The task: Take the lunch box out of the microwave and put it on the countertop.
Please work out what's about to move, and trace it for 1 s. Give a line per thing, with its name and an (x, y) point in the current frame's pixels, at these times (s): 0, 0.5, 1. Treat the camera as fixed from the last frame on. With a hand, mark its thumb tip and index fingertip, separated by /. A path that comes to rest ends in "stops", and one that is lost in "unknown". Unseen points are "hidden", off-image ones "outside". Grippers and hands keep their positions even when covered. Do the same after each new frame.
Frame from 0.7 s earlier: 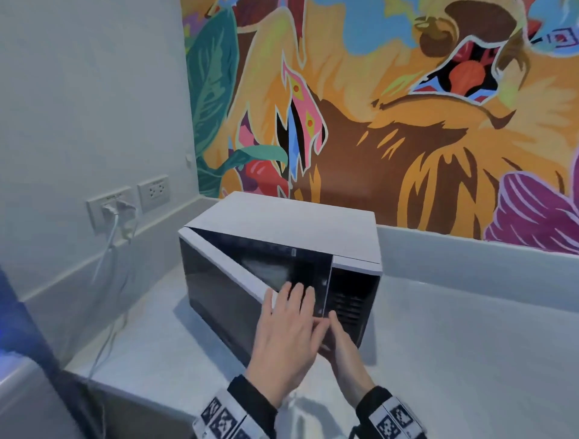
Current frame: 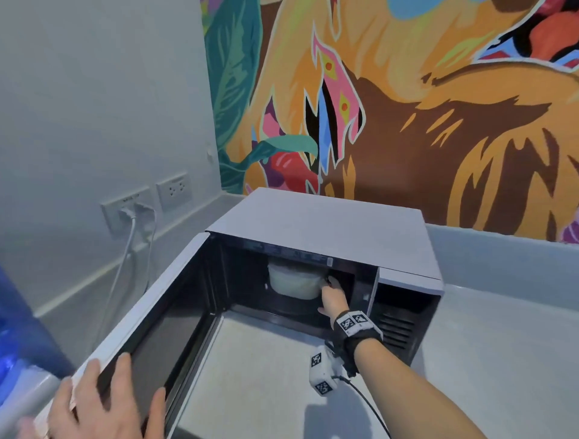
microwave door: (156, 348) (182, 279) (182, 279)
left hand: (162, 404)/(128, 375) (271, 275)/(269, 280) (274, 274)/(271, 279)

